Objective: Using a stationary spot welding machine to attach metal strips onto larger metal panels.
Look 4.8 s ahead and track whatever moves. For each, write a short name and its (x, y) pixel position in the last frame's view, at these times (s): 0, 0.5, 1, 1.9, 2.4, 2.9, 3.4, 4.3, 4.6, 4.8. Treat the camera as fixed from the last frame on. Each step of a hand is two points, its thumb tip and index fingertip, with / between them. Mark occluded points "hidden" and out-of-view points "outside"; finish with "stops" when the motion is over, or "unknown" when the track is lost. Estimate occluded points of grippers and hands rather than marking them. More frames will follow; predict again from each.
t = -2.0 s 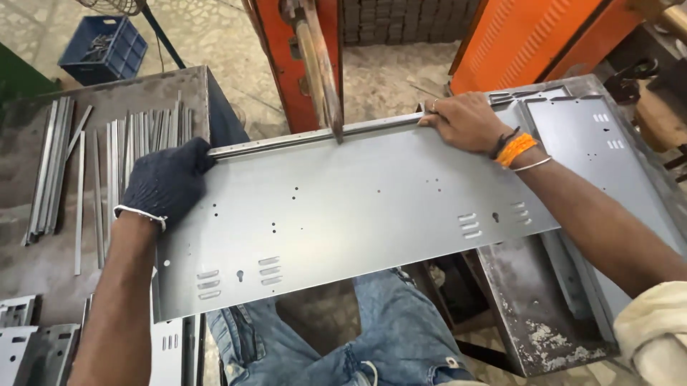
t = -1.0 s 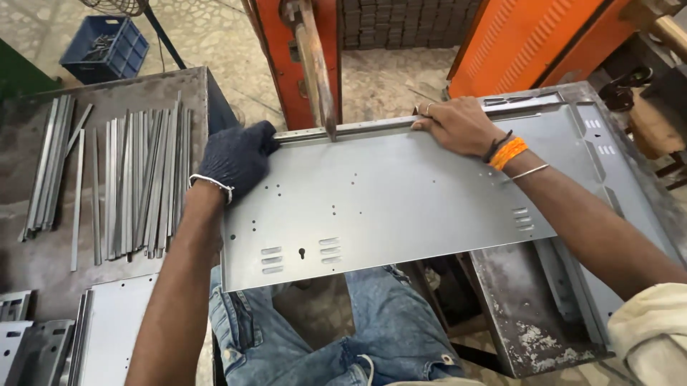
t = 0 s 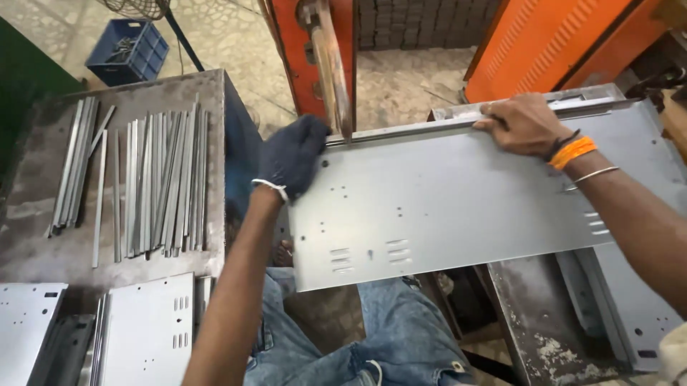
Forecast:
grey vented metal panel: (483, 193) (498, 201) (372, 196) (299, 233) (255, 233) (227, 245) (246, 273) (292, 311) (314, 305) (304, 307)
long square metal bar: (467, 121) (481, 130) (371, 119) (322, 143) (282, 150) (253, 156) (233, 204) (334, 244) (344, 245) (393, 233)
thin metal strip: (467, 128) (481, 136) (371, 124) (322, 150) (282, 156) (252, 162) (233, 210) hidden hidden hidden
left hand: (324, 129)/(322, 138) (339, 133)/(337, 136) (228, 151)/(215, 147) (340, 146)/(322, 152) (311, 154)/(283, 165) (280, 163)/(251, 173) (285, 201)/(255, 209) (347, 261)/(322, 249) (340, 261)/(316, 254) (306, 262)/(287, 261)
right hand: (477, 125)/(493, 124) (491, 132)/(505, 129) (450, 113)/(457, 105) (401, 132)/(421, 135) (388, 133)/(394, 126) (401, 134)/(401, 134) (389, 158)/(390, 156) (392, 233)/(389, 219) (365, 248)/(368, 242) (416, 231)/(418, 220)

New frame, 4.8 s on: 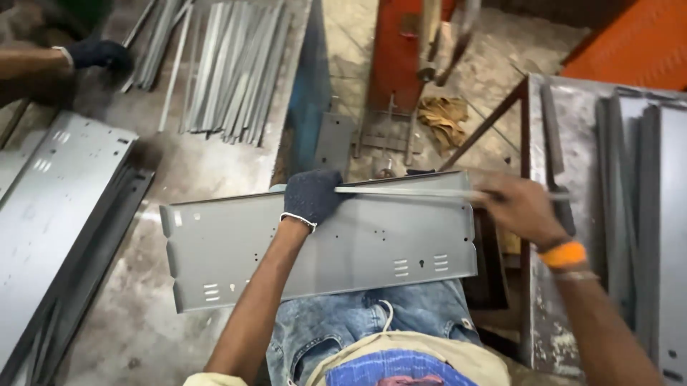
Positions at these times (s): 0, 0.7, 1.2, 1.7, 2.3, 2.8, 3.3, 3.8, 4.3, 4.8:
grey vented metal panel: (322, 241) (176, 273) (209, 212) stops
long square metal bar: (451, 194) (317, 159) (307, 170) (366, 134) (328, 104) (326, 82) (336, 72) (319, 73) (385, 132) (655, 263)
left hand: (354, 195)/(335, 189) (130, 224)/(122, 219) (289, 143)/(303, 155) (357, 113)/(369, 124) (320, 83)/(332, 98) (320, 62)/(331, 78) (336, 63)/(346, 77) (335, 72)/(346, 84) (403, 132)/(410, 135) (599, 222)/(602, 221)
right hand: (477, 199)/(481, 190) (372, 179)/(373, 175) (418, 209)/(415, 206) (439, 269)/(441, 265) (376, 213)/(379, 209) (387, 234)/(392, 228) unknown

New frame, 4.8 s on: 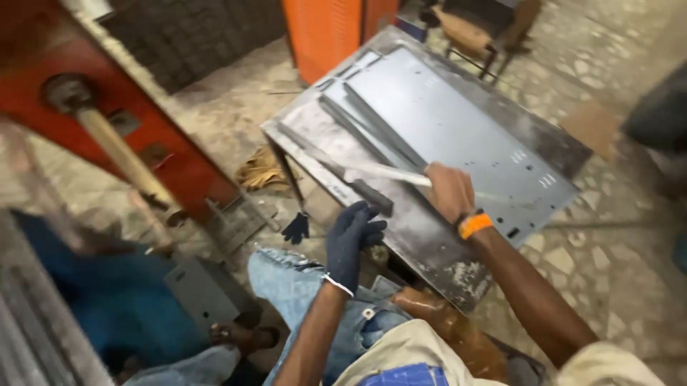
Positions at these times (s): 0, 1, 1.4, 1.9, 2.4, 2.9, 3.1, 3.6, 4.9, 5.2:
grey vented metal panel: (456, 139) (390, 175) (285, 198) (281, 197) (221, 245) (213, 238) (232, 238) (253, 220) (278, 201) (272, 202)
long square metal bar: (429, 182) (435, 122) (289, 113) (302, 101) (210, 160) (180, 194) (141, 223) (160, 182) (181, 164) (183, 165)
left hand: (362, 213)/(367, 204) (374, 211)/(365, 197) (256, 282)/(247, 260) (224, 306)/(221, 274) (147, 379)/(145, 349) (39, 372)/outside (40, 379)/outside outside outside outside
right hand: (429, 186)/(419, 178) (434, 137)/(441, 135) (324, 171)/(314, 159) (312, 180)/(304, 167) (277, 212)/(271, 213) (194, 189)/(205, 169) (158, 215)/(166, 189) (176, 174)/(181, 167) (203, 163)/(206, 155) (196, 162)/(199, 156)

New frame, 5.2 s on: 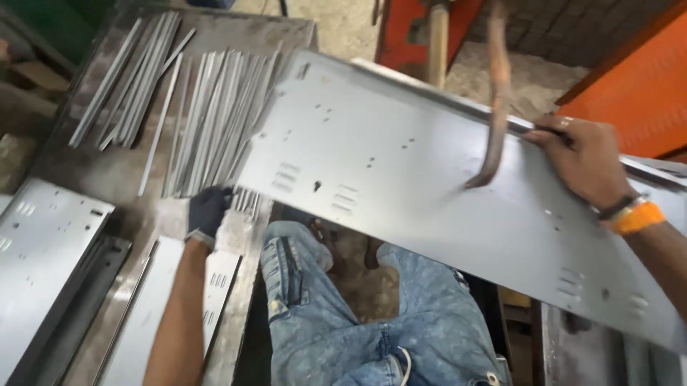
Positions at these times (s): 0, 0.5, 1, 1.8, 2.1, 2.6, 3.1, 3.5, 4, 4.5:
grey vented metal panel: (451, 188) (434, 194) (445, 199) (448, 193) (457, 193) (456, 195) (448, 197) (458, 249) (474, 245) (523, 257)
long square metal bar: (515, 123) (455, 106) (466, 110) (473, 114) (474, 115) (474, 115) (479, 111) (479, 159) (498, 154) (552, 171)
thin metal strip: hidden (277, 164) (464, 117) (472, 122) (473, 124) (472, 121) (477, 117) (477, 165) (495, 160) (549, 177)
left hand: (221, 189)/(230, 189) (150, 171)/(151, 158) (356, 131)/(336, 116) (303, 93)/(308, 63) (300, 88)/(311, 58) (320, 109)/(325, 96) (309, 110)/(313, 102) (316, 152)/(304, 140) (336, 150)/(336, 137) (384, 165)/(386, 160)
right hand: (535, 133)/(534, 128) (490, 107)/(488, 97) (488, 110)/(492, 106) (503, 121)/(505, 114) (500, 121)/(497, 110) (500, 119)/(497, 110) (524, 119)/(542, 126) (532, 169)/(547, 168) (540, 166)/(562, 164) (571, 182)/(600, 180)

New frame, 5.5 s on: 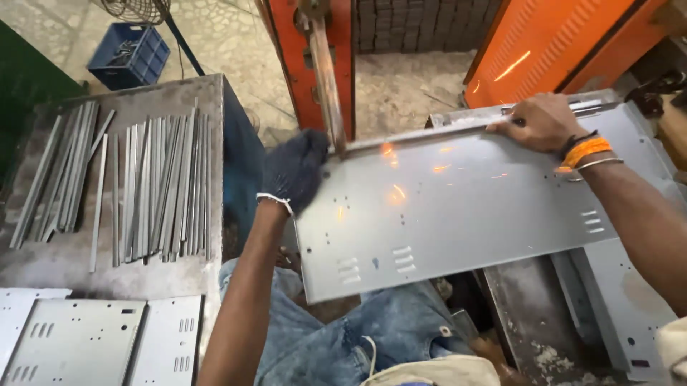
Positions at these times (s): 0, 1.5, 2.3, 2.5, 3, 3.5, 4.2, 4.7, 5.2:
grey vented metal panel: (478, 198) (290, 235) (236, 246) (232, 267) (264, 307) (238, 310) outside (147, 354) (147, 354)
long square metal bar: (467, 127) (299, 150) (228, 169) (220, 181) (299, 225) (291, 229) (310, 220) (315, 230) (444, 234)
thin metal strip: (467, 132) (299, 157) (228, 175) (219, 188) hidden hidden hidden hidden hidden
left hand: (317, 138)/(321, 140) (331, 152)/(303, 159) (269, 168)/(239, 177) (269, 182)/(239, 190) (301, 245)/(274, 238) (272, 245)/(254, 238) outside (292, 236)/(291, 225) (430, 226)/(439, 231)
right hand: (490, 129)/(520, 126) (371, 140)/(383, 137) (396, 139)/(386, 128) (376, 148)/(379, 147) (358, 225)/(355, 197) (313, 229)/(325, 222) (350, 221)/(355, 215) (360, 234)/(365, 229) (442, 244)/(453, 235)

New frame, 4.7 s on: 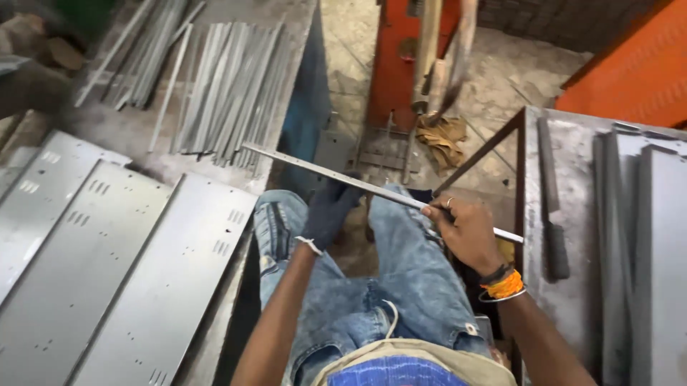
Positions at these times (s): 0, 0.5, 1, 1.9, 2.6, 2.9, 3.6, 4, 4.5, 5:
stained grey vented metal panel: (671, 268) (671, 268) (671, 268) (582, 218) (409, 150) (416, 132) (412, 138) (434, 131) (454, 140) (438, 134)
long square metal bar: (381, 192) (506, 241) (652, 315) outside (584, 152) (632, 111) (464, 82) (466, 55) (509, 69) (473, 52)
left hand: (355, 190)/(354, 179) (495, 228)/(499, 236) (597, 286)/(587, 289) (562, 247)/(559, 230) (358, 168)/(355, 150) (332, 116)/(316, 61) (333, 110)/(333, 39) (310, 32)/(310, 25) (260, 166)/(251, 168) (254, 175)/(258, 179)
right hand: (426, 211)/(432, 208) (501, 251)/(515, 245) (642, 298)/(649, 299) outside (594, 166)/(588, 166) (619, 116)/(637, 111) (487, 89)/(498, 84) (500, 56)/(509, 46) (515, 74)/(519, 74) (492, 53)/(497, 60)

